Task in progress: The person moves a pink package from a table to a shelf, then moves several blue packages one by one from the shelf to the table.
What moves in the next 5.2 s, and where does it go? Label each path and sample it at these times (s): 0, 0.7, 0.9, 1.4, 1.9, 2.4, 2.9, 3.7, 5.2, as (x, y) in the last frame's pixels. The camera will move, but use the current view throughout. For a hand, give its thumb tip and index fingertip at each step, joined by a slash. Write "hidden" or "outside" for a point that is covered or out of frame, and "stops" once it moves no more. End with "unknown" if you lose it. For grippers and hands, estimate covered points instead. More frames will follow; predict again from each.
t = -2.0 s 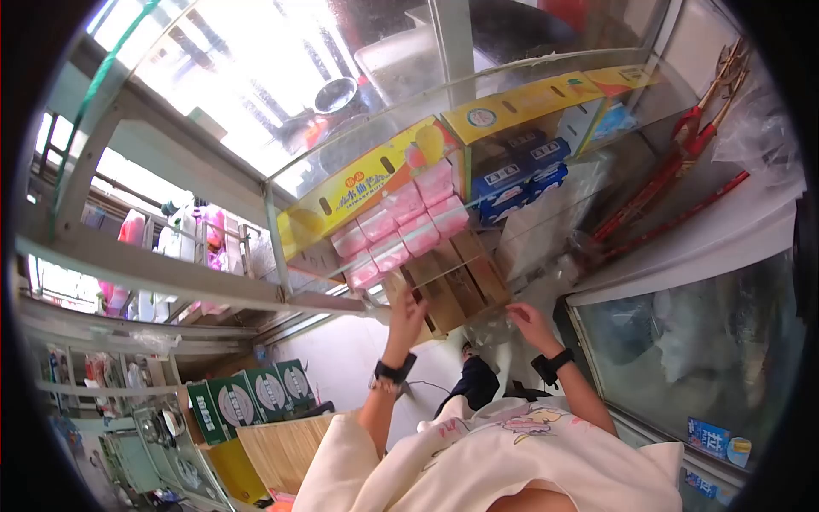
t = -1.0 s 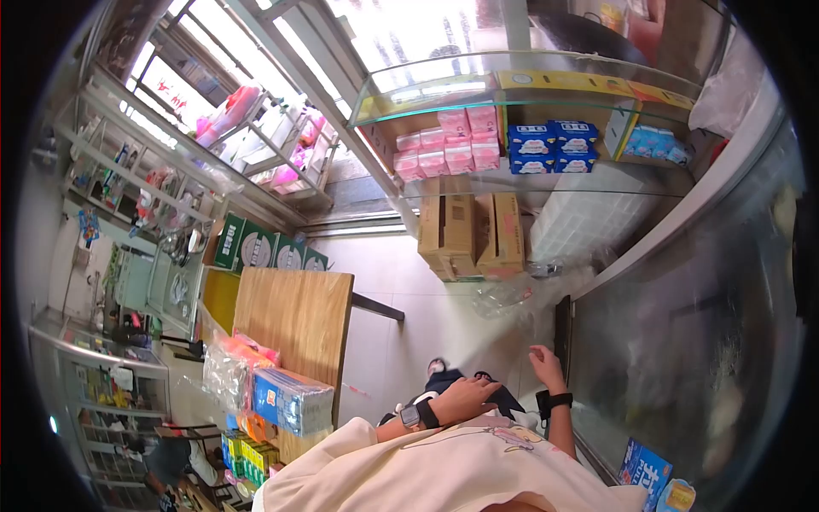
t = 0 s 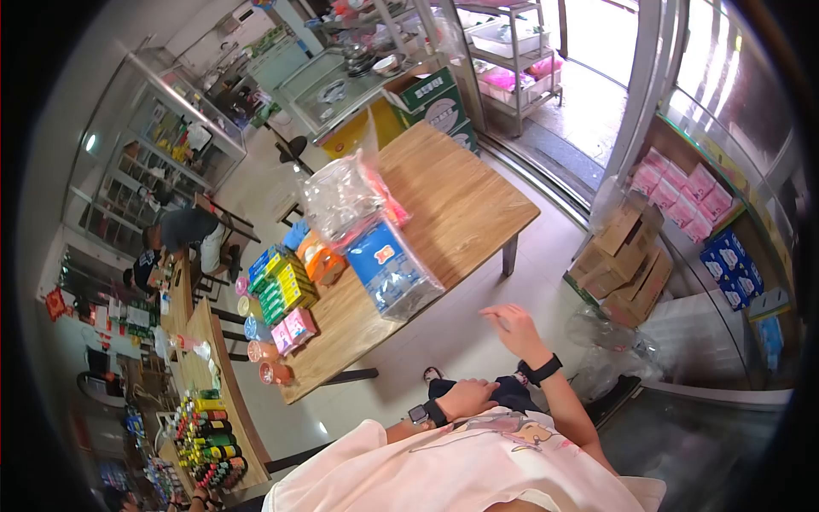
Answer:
pink soft package: (301, 324) (301, 324) (301, 324) (301, 324) (301, 324) (301, 324) (301, 324) (328, 350) (596, 326)
left hand: (494, 405)/(496, 386) (342, 361)/(345, 349) (308, 362)/(311, 352) (302, 429)/(321, 420) (347, 410)/(356, 404) (356, 396)/(364, 388) (307, 358)/(305, 353) (317, 360)/(319, 356) (571, 349)/(575, 329)
right hand: (494, 318)/(488, 312) (226, 491)/(225, 485) (202, 491)/(204, 488) outside/(194, 505) outside/(206, 507) (228, 474)/(236, 464) (358, 365)/(365, 357) (333, 362)/(336, 343) (586, 379)/(620, 357)

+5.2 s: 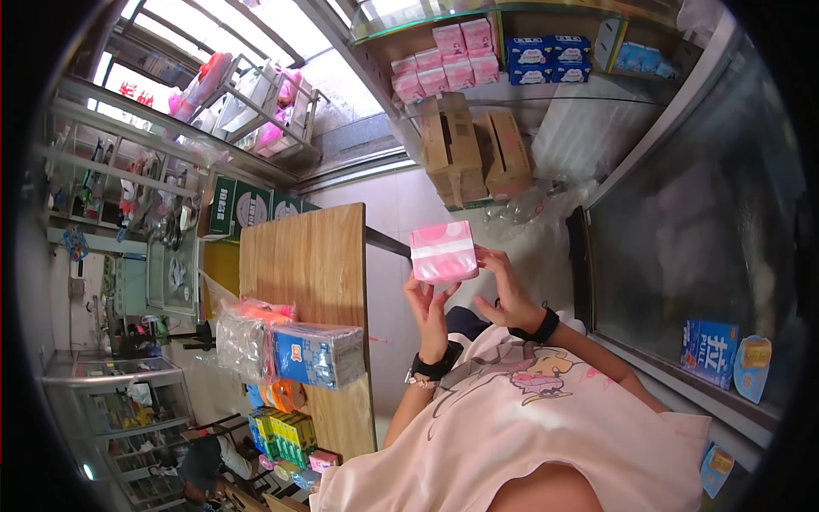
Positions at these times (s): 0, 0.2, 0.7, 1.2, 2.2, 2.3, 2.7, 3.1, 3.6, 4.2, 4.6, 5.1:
pink soft package: (443, 252) (440, 225) (425, 110) (409, 45) (422, 47) stops
left hand: (439, 292)/(425, 276) (432, 264)/(421, 247) (410, 137)/(409, 127) (400, 55)/(399, 56) (407, 71)/(406, 69) (410, 115)/(414, 114) (418, 273)/(419, 274) (422, 334)/(423, 335) (415, 343)/(416, 340) (425, 440)/(431, 439) (346, 473)/(349, 472) (325, 458)/(315, 470)
right hand: (478, 297)/(480, 255) (473, 265)/(476, 224) (443, 137)/(447, 105) (420, 62)/(428, 43) (451, 88)/(457, 81) (490, 144)/(493, 140) (586, 260)/(590, 259) (579, 274)/(577, 275) (576, 294)/(575, 296) (430, 302)/(431, 299) (416, 395)/(421, 390) (358, 434)/(361, 429)

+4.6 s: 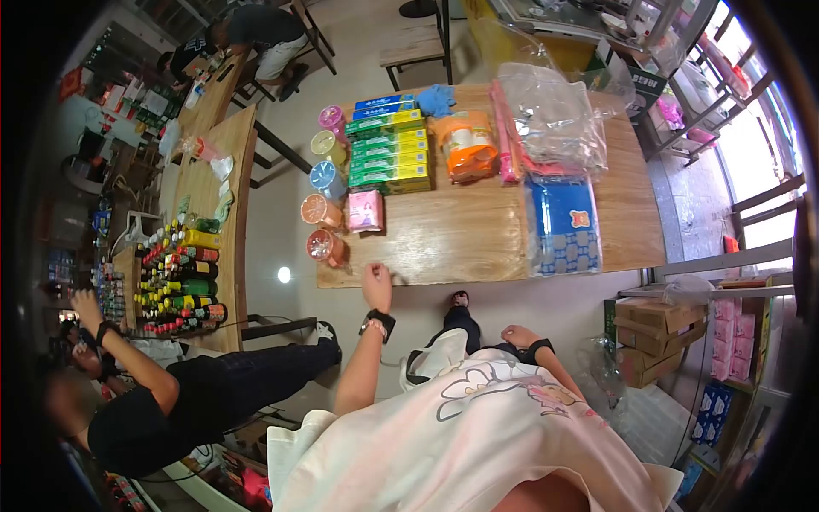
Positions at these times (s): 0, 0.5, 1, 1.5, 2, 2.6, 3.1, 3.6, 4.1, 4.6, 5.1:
pink soft package: (365, 211) (374, 211) (464, 275) (533, 319) (605, 396) (636, 431) (660, 417) (706, 356) (753, 309) (744, 306) (745, 307)
left hand: (383, 265)/(379, 266) (386, 222)/(359, 206) (469, 293)/(450, 258) (532, 339)/(532, 299) (603, 408)/(614, 380) (628, 436)/(645, 416) (654, 420)/(667, 404) (700, 357)/(707, 341) (748, 316)/(750, 307) (739, 301)/(737, 305) (745, 329)/(747, 318)
right hand: (500, 336)/(501, 336) (452, 279)/(452, 276) (468, 279)/(472, 282) (540, 328)/(545, 323) (612, 406)/(612, 396) (630, 442)/(638, 432) (653, 425)/(656, 417) (701, 363)/(704, 362) (743, 317)/(746, 318) (741, 312)/(741, 313) (717, 363)/(718, 361)

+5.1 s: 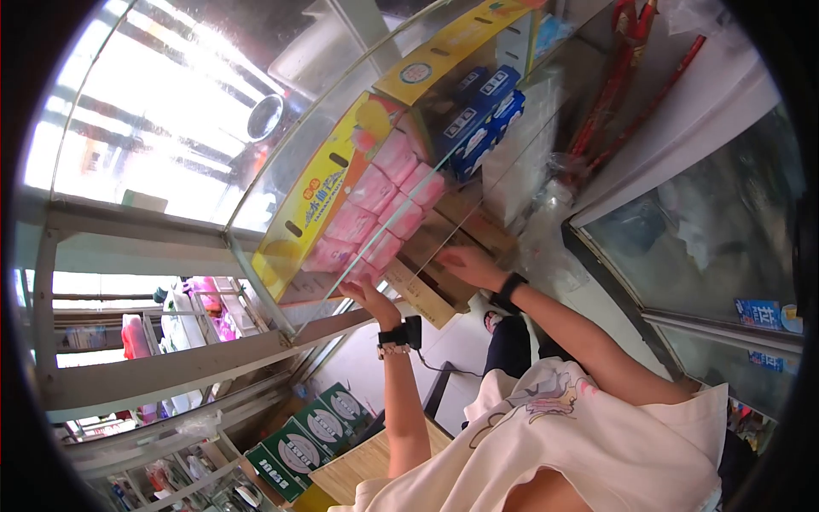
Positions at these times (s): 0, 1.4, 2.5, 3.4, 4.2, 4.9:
blue soft package: (462, 129) (492, 170) (571, 500) outside outside outside
left hand: (364, 274)/(342, 270) (507, 210)/(473, 190) (605, 493)/(586, 510) outside outside outside
right hand: (448, 265)/(442, 259) (529, 168)/(522, 154) (587, 484)/(570, 491) outside outside outside

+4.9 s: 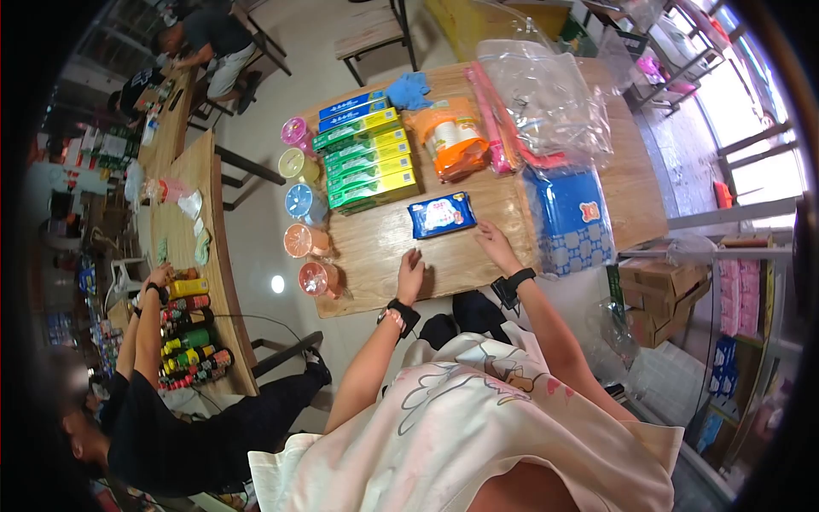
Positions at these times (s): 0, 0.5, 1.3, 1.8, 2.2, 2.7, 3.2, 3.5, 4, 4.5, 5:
blue soft package: (720, 381) (720, 381) (720, 381) (720, 381) (720, 381) (720, 381) (724, 381) (729, 380) (704, 382) (686, 398) (657, 398)
left hand: (421, 261)/(415, 248) (440, 328)/(446, 321) (529, 379)/(532, 376) (600, 398)/(600, 394) (634, 388)/(632, 386) (705, 376)/(704, 376) (729, 374)/(734, 367) (730, 376)/(738, 368) (710, 374)/(717, 368) (683, 393)/(694, 384) (646, 404)/(659, 386)
right hand: (475, 234)/(478, 218) (521, 330)/(522, 319) (575, 420)/(577, 413) (604, 435)/(606, 430) (614, 431)/(614, 427) (690, 403)/(690, 401) (724, 397)/(729, 397) (726, 396)/(730, 398) (705, 402)/(707, 402) (687, 425)/(692, 420) (664, 422)/(670, 411)

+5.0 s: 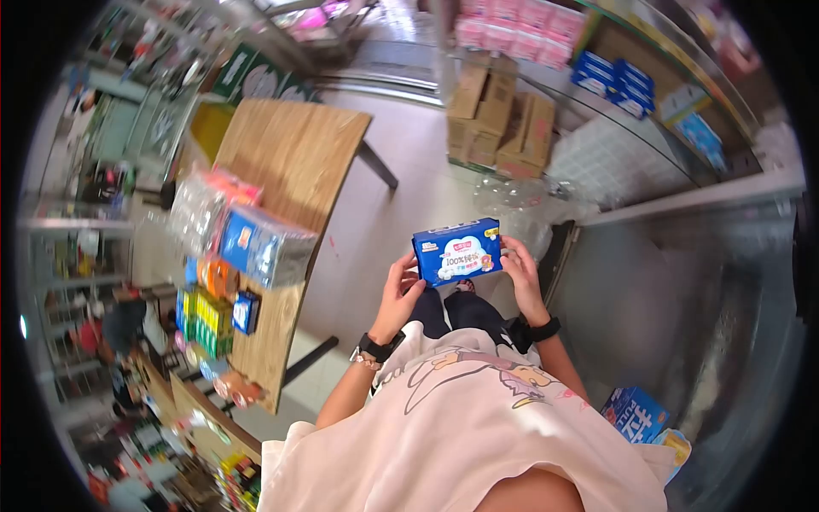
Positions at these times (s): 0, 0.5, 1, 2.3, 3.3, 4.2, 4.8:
blue soft package: (457, 252) (323, 330) (261, 388) (237, 350) stops
left hand: (422, 284)/(415, 252) (318, 370)/(297, 352) (269, 414)/(252, 405) (236, 364)/(237, 362) (262, 385)/(259, 380) (292, 371)/(293, 363) (380, 302)/(384, 293)
right hand: (502, 260)/(501, 239) (340, 325)/(331, 307) (263, 388)/(252, 374) (231, 351)/(234, 336) (255, 369)/(255, 365) (307, 351)/(306, 343) (418, 275)/(415, 266)

